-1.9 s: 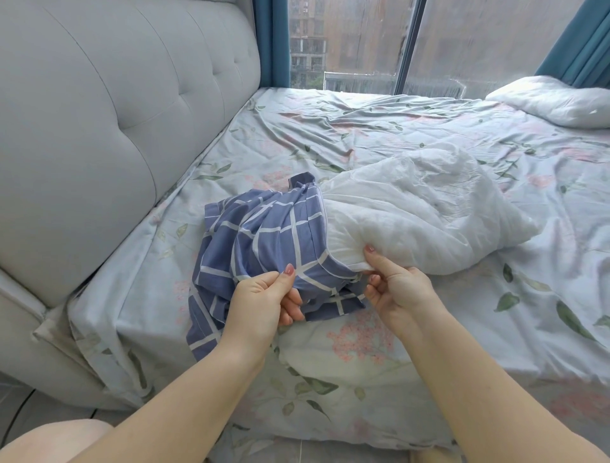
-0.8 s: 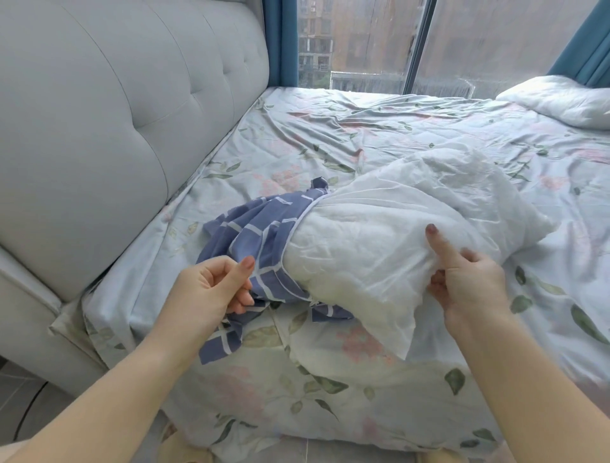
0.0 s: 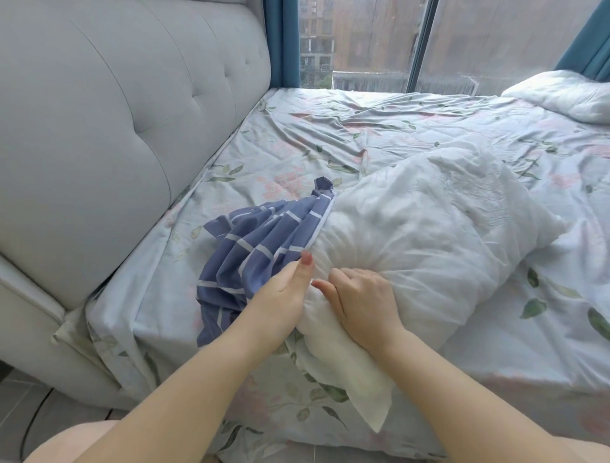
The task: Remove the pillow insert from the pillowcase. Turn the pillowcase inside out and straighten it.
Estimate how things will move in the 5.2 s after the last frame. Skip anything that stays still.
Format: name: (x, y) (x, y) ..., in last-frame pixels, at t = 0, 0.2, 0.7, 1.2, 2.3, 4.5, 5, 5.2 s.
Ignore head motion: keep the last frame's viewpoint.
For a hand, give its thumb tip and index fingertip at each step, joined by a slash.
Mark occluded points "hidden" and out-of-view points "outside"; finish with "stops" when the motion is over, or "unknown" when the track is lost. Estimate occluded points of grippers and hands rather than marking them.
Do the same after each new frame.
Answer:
white pillow insert: (419, 253) (418, 257) (407, 285) (421, 289) (420, 289) (442, 198) (440, 263) (428, 304)
blue checked pillowcase: (257, 248) (253, 247) (247, 254) (252, 244) (272, 244) (274, 181) (261, 171) (261, 171)
left hand: (309, 251)/(327, 269) (318, 255)/(330, 258) (239, 212)/(248, 225) (304, 257)/(295, 265) (274, 229)/(255, 222) (261, 128)/(250, 127) (264, 253)/(270, 256) (212, 279)/(221, 282)
right hand: (320, 268)/(341, 295) (320, 268)/(351, 299) (377, 305)/(428, 338) (379, 273)/(410, 315) (376, 271)/(399, 290) (379, 225)/(366, 268) (366, 245)/(390, 281) (314, 260)/(344, 293)

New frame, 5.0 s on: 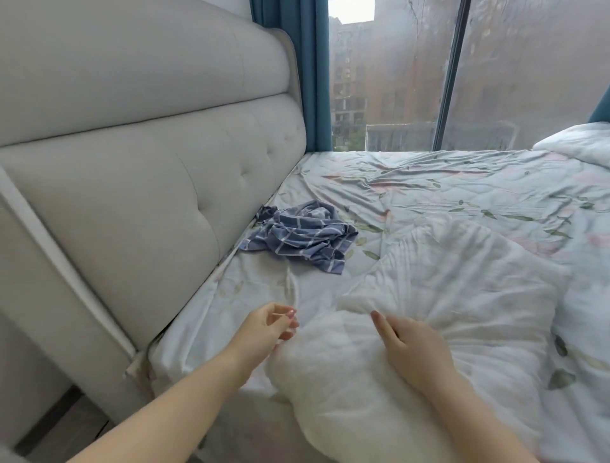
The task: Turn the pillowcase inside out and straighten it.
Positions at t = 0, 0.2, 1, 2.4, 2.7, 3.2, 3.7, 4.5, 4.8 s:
white pillow insert: (429, 334) (410, 363) hidden (423, 343) stops
blue checked pillowcase: hidden hidden outside (350, 288) (368, 306) (375, 316) (384, 319) (370, 311) (350, 306)
left hand: (291, 313)/(296, 316) (248, 335)/(255, 338) outside (349, 301)/(333, 301) (344, 306)/(336, 280) (345, 318)/(318, 305) (338, 310)/(319, 261) (322, 294)/(305, 258) (394, 375)/(367, 287)
right hand: (376, 310)/(399, 344) (329, 324)/(353, 354) outside (395, 267)/(384, 276) (434, 281)/(421, 308) (451, 285)/(432, 293) (479, 280)/(450, 291) (485, 272)/(427, 276) (438, 282)/(369, 289)

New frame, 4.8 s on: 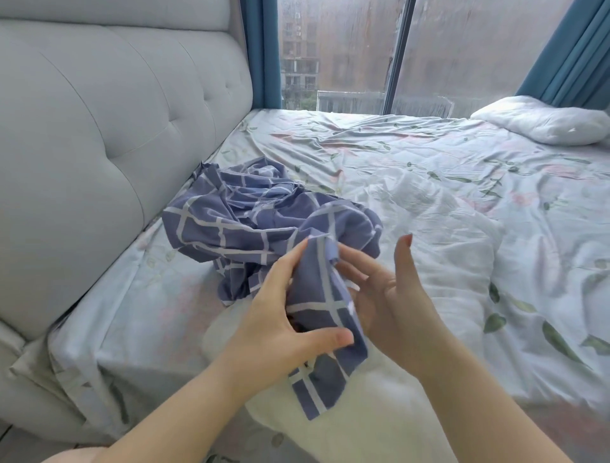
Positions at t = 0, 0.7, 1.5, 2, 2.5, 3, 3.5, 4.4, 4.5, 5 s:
blue checked pillowcase: (300, 263) (294, 269) (279, 282) (267, 286) (267, 297) (260, 314) (250, 302) (259, 316) (266, 315) (275, 317)
left hand: (352, 336)/(321, 240) (300, 280)/(293, 241) (292, 282)/(278, 249) (301, 284)/(286, 258) (270, 268)/(265, 265) (283, 272)/(267, 268) (236, 243)/(236, 248) (257, 291)/(236, 230) (277, 320)/(271, 256) (281, 321)/(265, 328)
right hand: (398, 230)/(323, 244) (339, 263)/(268, 296) (374, 238)/(325, 252) (355, 261)/(270, 277) (304, 289)/(298, 288) (322, 268)/(275, 301) (341, 262)/(282, 310) (340, 269)/(321, 296) (315, 304)/(313, 304) (318, 313)/(331, 320)

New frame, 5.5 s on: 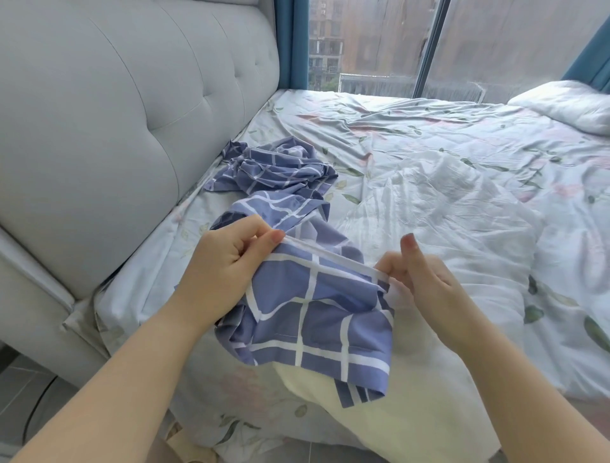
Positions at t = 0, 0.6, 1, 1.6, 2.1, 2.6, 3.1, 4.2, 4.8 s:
blue checked pillowcase: (305, 286) (282, 302) (284, 306) (302, 310) (305, 316) (281, 321) (278, 255) (302, 160) (288, 225)
left hand: (282, 226)/(268, 258) (263, 221)/(251, 217) (244, 221)/(241, 232) (283, 233)/(268, 218) (277, 249)/(275, 228) (237, 227)/(231, 245) (208, 127)/(200, 152) (217, 111)/(220, 135) (240, 243)/(220, 235)
right hand: (405, 229)/(372, 293) (388, 233)/(324, 272) (354, 233)/(303, 264) (402, 224)/(377, 238) (344, 257)/(335, 259) (381, 239)/(375, 253) (404, 169)/(374, 201) (402, 87)/(381, 157) (376, 239)/(366, 254)

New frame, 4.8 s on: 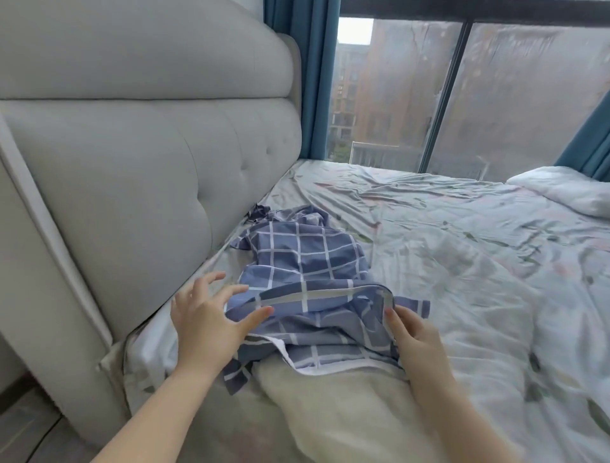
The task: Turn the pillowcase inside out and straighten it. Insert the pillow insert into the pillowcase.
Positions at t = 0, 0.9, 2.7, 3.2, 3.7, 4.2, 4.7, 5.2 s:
white pillow insert: (448, 353) (448, 353) (400, 370) (298, 394) (325, 409) (277, 390) (274, 404) (290, 404)
blue checked pillowcase: (310, 291) (314, 297) (281, 259) (281, 259) (281, 259) (281, 259) (279, 273) (285, 273)
left hand: (270, 304)/(249, 294) (306, 318)/(307, 294) (295, 197)/(322, 247) (278, 149)/(308, 217) (278, 245)/(319, 294) (196, 286)/(221, 312) (201, 296)/(214, 317) (201, 272)/(221, 269)
right hand: (384, 309)/(375, 321) (511, 319)/(517, 324) unknown

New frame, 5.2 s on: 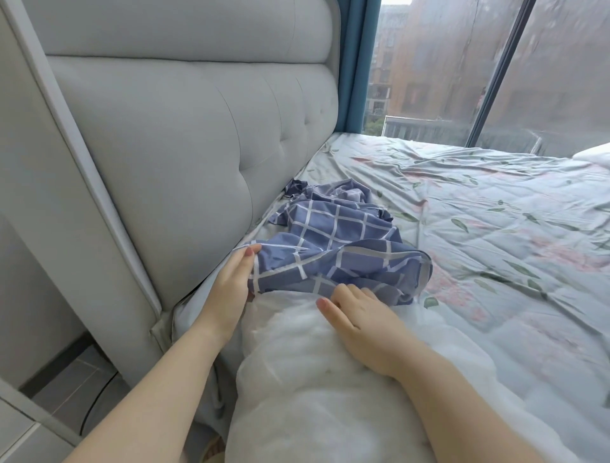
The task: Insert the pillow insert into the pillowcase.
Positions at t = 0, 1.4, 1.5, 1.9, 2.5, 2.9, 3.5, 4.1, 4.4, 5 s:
white pillow insert: (343, 387) (401, 410) (398, 408) (387, 396) (361, 376) (353, 374) (357, 378) (361, 379) (361, 379) (383, 371)
left hand: (248, 245)/(267, 242) (306, 281)/(306, 275) (305, 279)/(306, 277) (305, 285)/(302, 287) (300, 263)/(302, 288) (305, 282)/(311, 304) (322, 296)/(321, 286) (328, 292)/(323, 292) (329, 294)/(323, 289) (314, 276)/(316, 286)
right hand: (320, 298)/(334, 317) (381, 336)/(401, 332) (376, 359)/(385, 307) (362, 342)/(372, 314) (352, 288)/(357, 306) (357, 276)/(376, 304) (373, 269)/(376, 293) (372, 266)/(373, 290) (411, 269)/(413, 288) (451, 259)/(445, 288)

